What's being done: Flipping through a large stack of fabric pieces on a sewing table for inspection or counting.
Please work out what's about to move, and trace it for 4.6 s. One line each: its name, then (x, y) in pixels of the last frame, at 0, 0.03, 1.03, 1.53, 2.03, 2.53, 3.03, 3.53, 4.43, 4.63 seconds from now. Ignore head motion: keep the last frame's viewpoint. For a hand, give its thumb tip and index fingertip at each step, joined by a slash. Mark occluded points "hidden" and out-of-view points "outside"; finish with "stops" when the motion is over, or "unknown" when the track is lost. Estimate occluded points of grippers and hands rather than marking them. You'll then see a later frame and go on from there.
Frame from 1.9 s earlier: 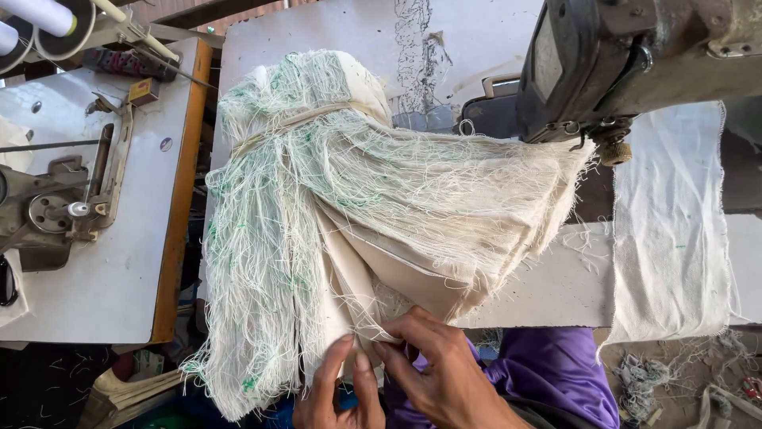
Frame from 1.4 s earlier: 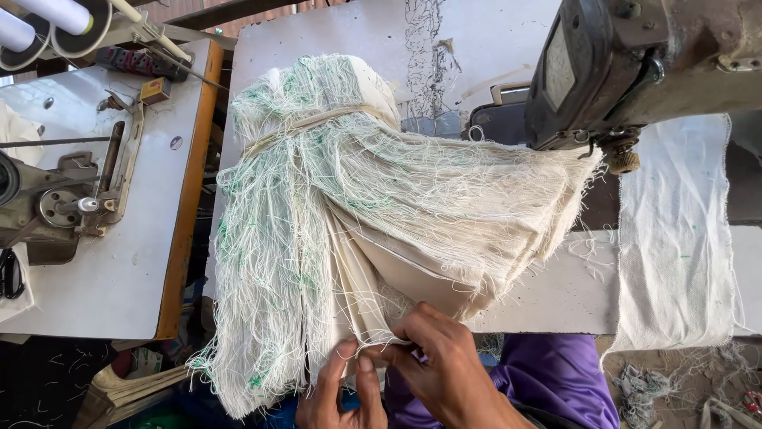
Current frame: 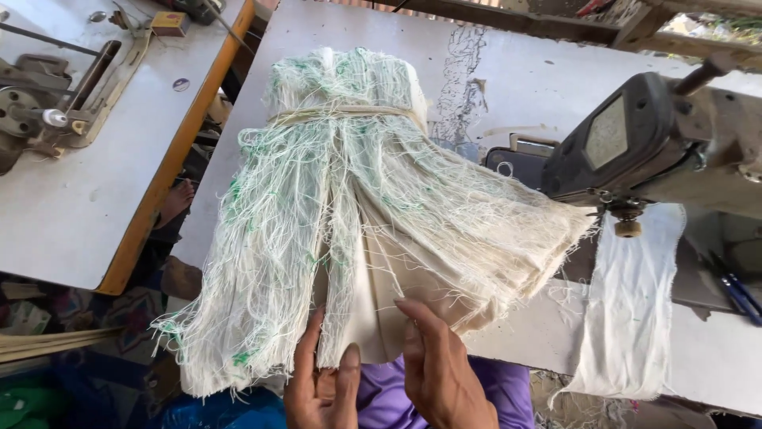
left hand: (351, 355)/(323, 315) (351, 356)/(322, 316) (332, 372)/(320, 311) (347, 351)/(315, 321) (334, 365)/(307, 322) (334, 356)/(299, 314) (327, 357)/(293, 314) (335, 364)/(291, 313) (345, 355)/(360, 333) (341, 356)/(359, 332)
right hand: (409, 340)/(403, 307) (407, 340)/(405, 308) (356, 350)/(379, 322) (450, 369)/(428, 359) (351, 377)/(374, 309) (352, 346)/(376, 296) (385, 334)/(379, 321) (350, 336)/(365, 325) (389, 341)/(397, 331) (382, 335)/(415, 321)

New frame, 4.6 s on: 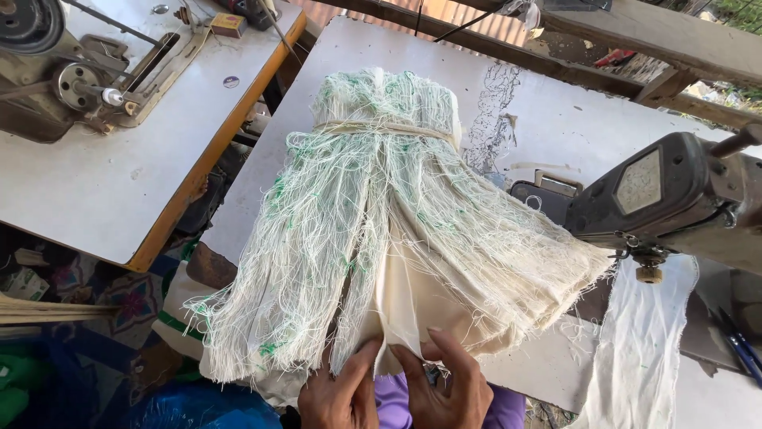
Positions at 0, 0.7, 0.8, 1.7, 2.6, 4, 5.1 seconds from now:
left hand: (362, 359)/(382, 338) (369, 371)/(371, 337) (366, 365)/(365, 329) (346, 362)/(325, 316) (359, 366)/(316, 319) (331, 364)/(314, 318) (341, 360)/(308, 318)
right hand: (400, 345)/(436, 335) (461, 329)/(473, 331) (476, 334)/(488, 336) (381, 366)/(392, 327) (381, 336)/(393, 325) (351, 371)/(386, 310) (411, 340)/(390, 331)

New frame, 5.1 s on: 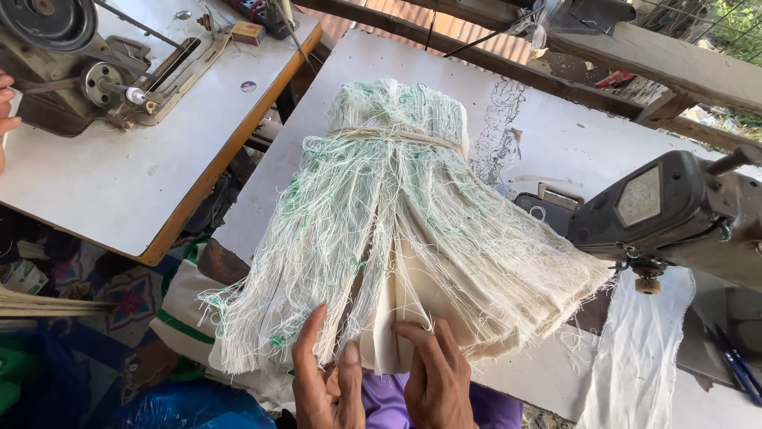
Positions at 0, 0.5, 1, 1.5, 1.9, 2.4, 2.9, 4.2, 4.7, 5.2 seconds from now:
tied bundle of frayed cream fabric pieces: (395, 231) (397, 230) (393, 230) (393, 232) (397, 224) (395, 227) (398, 226) (393, 232) (394, 230) (388, 245)
left hand: (350, 354)/(319, 312) (350, 352)/(322, 312) (388, 363)/(327, 317) (381, 358)/(327, 319) (362, 358)/(322, 315) (339, 358)/(317, 311) (337, 358)/(318, 313) (367, 354)/(321, 320) (371, 351)/(323, 318) (321, 389)/(315, 363)
right hand: (418, 338)/(397, 329) (395, 348)/(400, 341) (419, 352)/(427, 348) (460, 336)/(464, 345) (389, 367)/(410, 331) (360, 353)/(391, 316) (364, 365)/(395, 325) (398, 338)/(403, 332) (429, 375)/(429, 350) (385, 391)/(381, 303)

